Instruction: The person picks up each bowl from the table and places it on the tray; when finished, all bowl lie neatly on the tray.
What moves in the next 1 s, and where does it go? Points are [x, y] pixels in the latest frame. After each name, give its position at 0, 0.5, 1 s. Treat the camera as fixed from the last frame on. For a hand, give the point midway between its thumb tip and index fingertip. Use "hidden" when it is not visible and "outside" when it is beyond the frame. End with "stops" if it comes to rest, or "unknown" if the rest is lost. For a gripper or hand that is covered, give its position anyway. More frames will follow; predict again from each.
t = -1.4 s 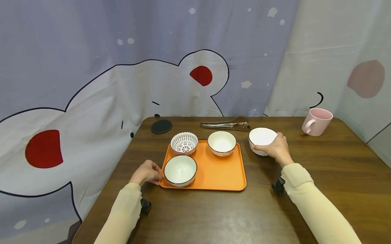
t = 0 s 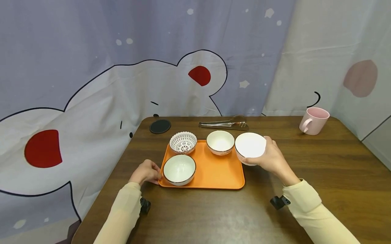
white bowl with dark rim: [250, 148] [242, 156] [231, 163]
right hand: [250, 149] [241, 157] [231, 164]

